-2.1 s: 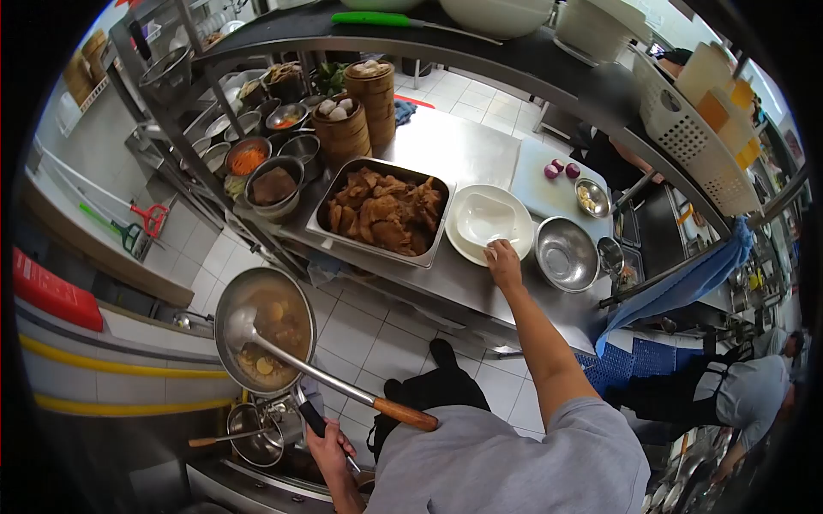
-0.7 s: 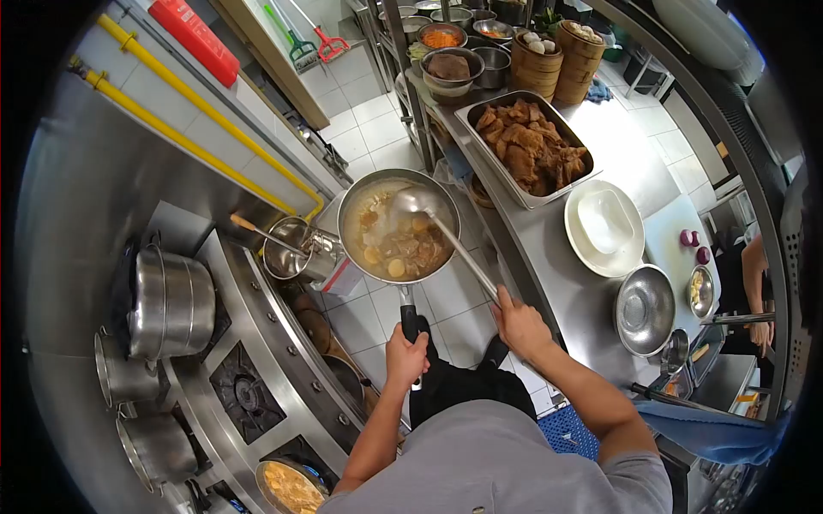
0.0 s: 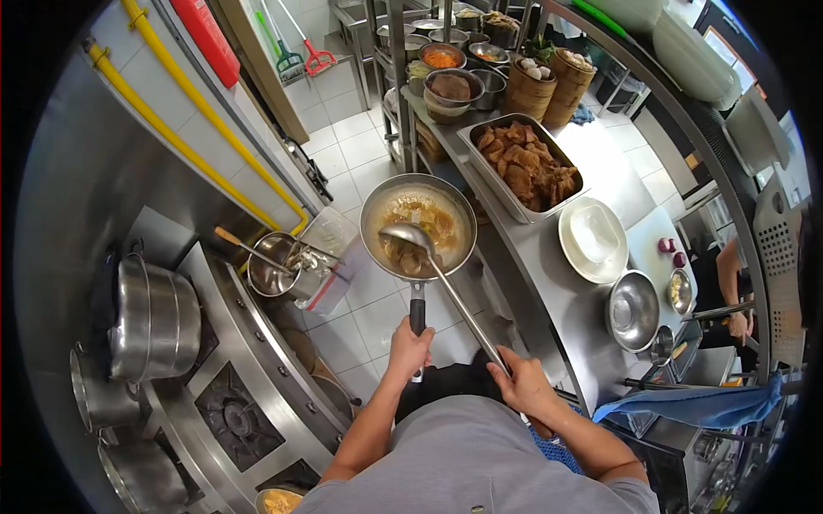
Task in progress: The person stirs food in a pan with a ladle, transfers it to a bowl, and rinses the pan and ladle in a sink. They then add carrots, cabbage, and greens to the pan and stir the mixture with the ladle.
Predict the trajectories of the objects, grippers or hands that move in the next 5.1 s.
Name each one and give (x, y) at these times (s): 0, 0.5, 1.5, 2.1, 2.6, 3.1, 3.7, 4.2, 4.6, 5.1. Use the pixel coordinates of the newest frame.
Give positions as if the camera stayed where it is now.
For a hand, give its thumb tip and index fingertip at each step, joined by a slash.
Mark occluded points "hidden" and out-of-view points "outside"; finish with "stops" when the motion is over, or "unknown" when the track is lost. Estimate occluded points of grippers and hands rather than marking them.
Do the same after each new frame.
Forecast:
frying pan with black handle: (418, 229) (422, 227) (424, 236) (515, 259) (569, 272) (499, 266) (455, 249) (458, 247) (456, 246) (448, 243)
long steel ladle with wooden handle: (460, 306) (476, 284) (451, 320) (580, 332) (667, 311) (618, 302) (603, 302) (604, 304) (604, 306) (580, 287)
left hand: (432, 329)/(425, 332) (430, 332)/(422, 333) (428, 343)/(417, 343) (490, 389)/(479, 385) (532, 397)/(522, 392) (474, 400)/(463, 396) (428, 380)/(419, 377) (436, 377)/(427, 373) stops
right hand: (493, 365)/(498, 349) (514, 338)/(520, 313) (478, 342)/(457, 357) (596, 407)/(586, 398) (667, 382)/(658, 369) (608, 336)/(607, 328) (587, 340)/(593, 332) (582, 349)/(588, 341) (582, 351)/(589, 340) (576, 359)/(570, 342)

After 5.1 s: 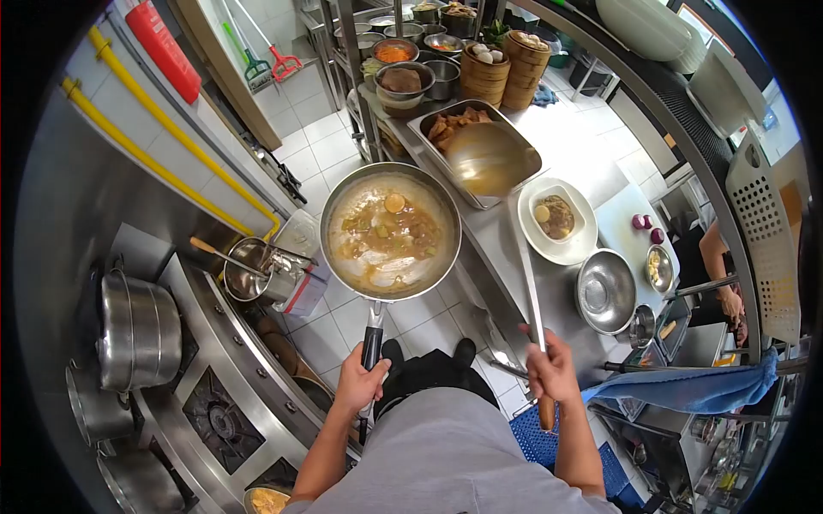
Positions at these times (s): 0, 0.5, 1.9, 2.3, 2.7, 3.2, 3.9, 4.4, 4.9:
frying pan with black handle: (390, 233) (338, 241) (347, 256) (416, 247) (477, 214) (406, 215) (330, 211) (297, 205) (280, 173)
long steel ladle with wooden handle: (527, 267) (431, 302) (396, 326) (473, 337) (582, 294) (578, 283) (555, 281) (550, 273) (519, 220)
left hand: (389, 362)/(380, 361) (357, 358)/(350, 353) (355, 365)/(345, 351) (382, 375)/(374, 367) (430, 357)/(420, 354) (382, 351)/(374, 346) (321, 334)/(314, 330) (295, 318)/(290, 317) (285, 268)/(282, 271)
right hand: (531, 345)/(525, 327) (491, 353)/(480, 317) (418, 348)/(405, 357) (501, 368)/(473, 371) (606, 367)/(576, 361) (570, 313)/(563, 319) (533, 320)/(544, 315) (521, 312)/(526, 314) (504, 267)/(494, 257)

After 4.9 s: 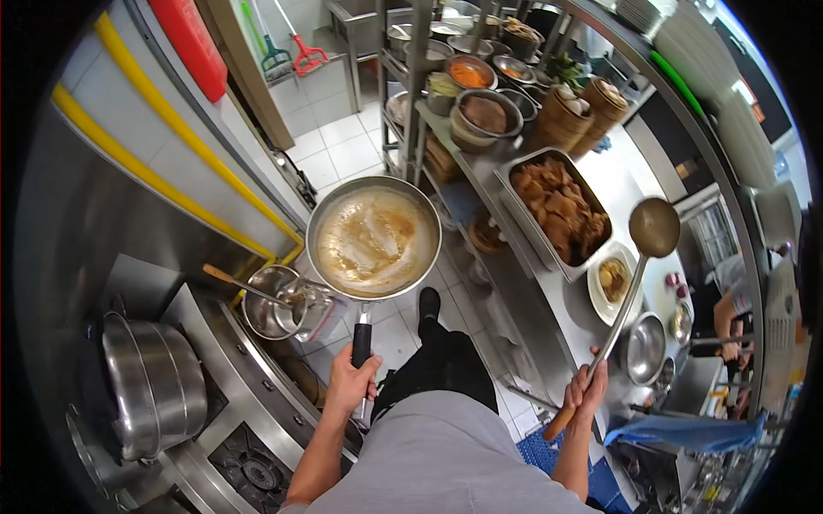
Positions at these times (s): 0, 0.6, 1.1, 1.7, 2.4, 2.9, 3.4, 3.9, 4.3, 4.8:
frying pan with black handle: (373, 239) (318, 139) (308, 48) (356, 1) (382, 34) stops
long steel ladle with wooden handle: (620, 317) (353, 136) (326, 42) outside (372, 7) (368, 1) (365, 2) outside (372, 7) (373, 3)
left hand: (380, 357)/(372, 358) (328, 159)/(322, 165) (314, 46)/(314, 53) outside/(341, 0) (369, 19)/(365, 23) outside outside outside outside (379, 2)/(381, 3)
right hand: (604, 360)/(592, 347) (375, 164)/(377, 165) (329, 56)/(330, 57) outside/(348, 3) (366, 8)/(368, 13) (362, 1)/(362, 4) (360, 3)/(359, 6) outside (373, 10)/(377, 7) (377, 7)/(378, 3)

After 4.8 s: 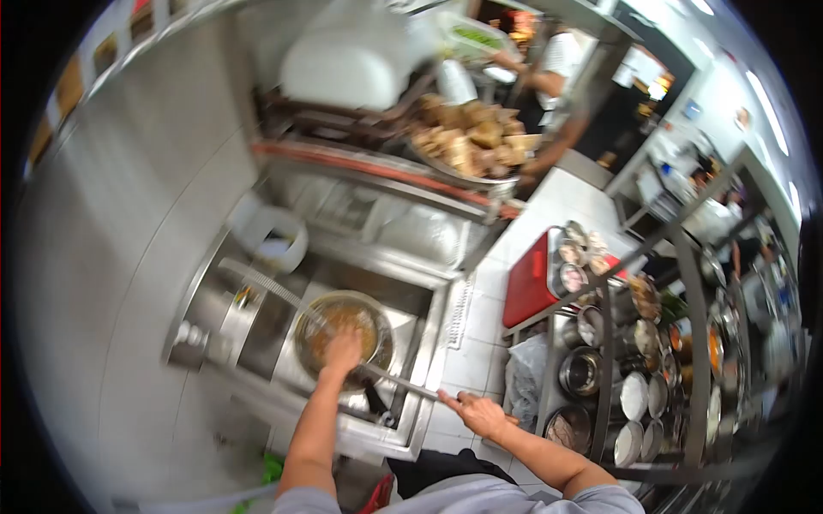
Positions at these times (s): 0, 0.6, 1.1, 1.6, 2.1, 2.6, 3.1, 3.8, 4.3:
long steel ladle with wooden handle: (406, 383) (405, 388) (379, 384) (395, 388) (396, 399) (391, 393) (388, 402) (512, 489) outside
left hand: (359, 333)/(353, 324) (354, 324)/(353, 323) (334, 321)/(353, 327) (333, 337)/(333, 337) (335, 330)/(337, 337) (274, 314)/(277, 321) (237, 291)/(229, 295) (250, 313)/(241, 306) (506, 461)/(504, 455)
right hand: (468, 411)/(442, 391) (457, 415)/(436, 391) (404, 409)/(398, 385) (420, 415)/(413, 420) (413, 426)/(410, 425) (421, 420)/(404, 411) (432, 432)/(423, 408) (520, 513)/outside outside

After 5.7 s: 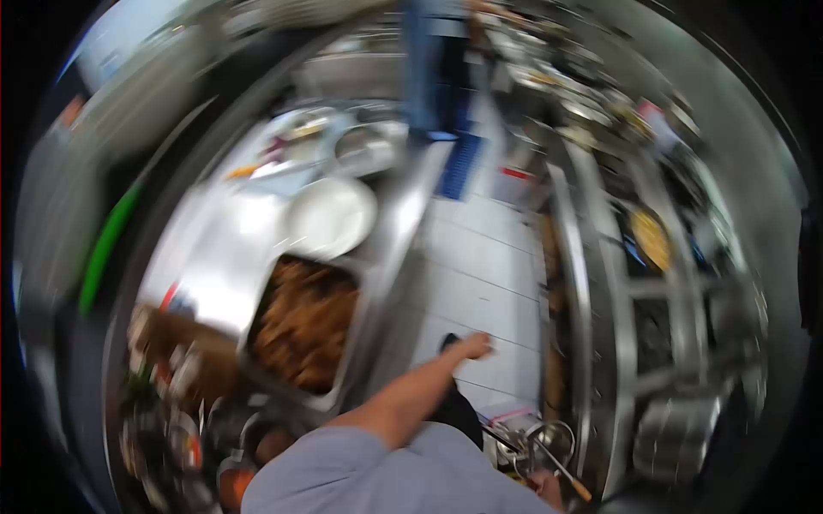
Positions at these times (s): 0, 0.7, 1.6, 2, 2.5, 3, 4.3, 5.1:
long steel ladle with wooden handle: (517, 459) hidden (528, 479) stops
steel bowl of julienned carrots: hidden hidden (247, 493) (247, 493) (247, 493) (245, 497) (655, 195) (646, 170)
handful of carrot strips: hidden hidden hidden hidden hidden hidden (655, 199) (647, 223)
left hand: (490, 353)/(484, 346) (499, 184)/(495, 178) (452, 77)/(446, 83) (471, 244)/(462, 249) outside/(313, 512) (270, 508)/(274, 513) (643, 192)/(643, 189) (634, 170)/(632, 166)
right hand: (533, 473)/(531, 474) (528, 231)/(525, 231) (504, 183)/(506, 186) (487, 242)/(489, 243) (280, 438)/(275, 443) (225, 472)/(218, 467) (655, 216)/(659, 207) (646, 233)/(652, 237)

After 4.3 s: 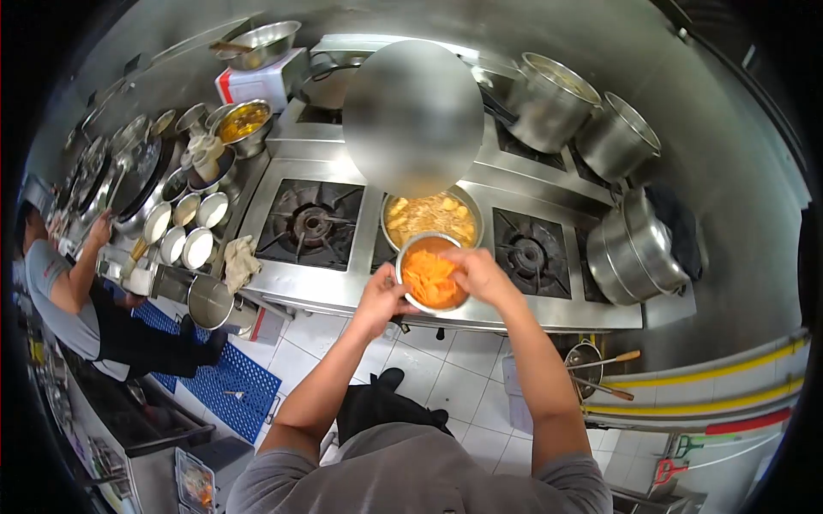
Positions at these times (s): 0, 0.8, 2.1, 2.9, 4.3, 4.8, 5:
steel bowl of julienned carrots: (433, 272) (348, 220) (393, 221) (426, 220) (645, 472) (641, 481) (642, 489)
handful of carrot strips: (437, 271) (414, 232) (445, 244) (445, 244) hidden hidden hidden
left hand: (412, 285)/(405, 280) (336, 239)/(328, 239) (378, 235)/(367, 235) (396, 232)/(390, 224) (641, 464)/(644, 459) (638, 472)/(640, 467) (639, 480)/(641, 476)
right hand: (456, 275)/(441, 255) (427, 239)/(431, 226) (417, 217)/(412, 201) (485, 222)/(485, 210) outside stops

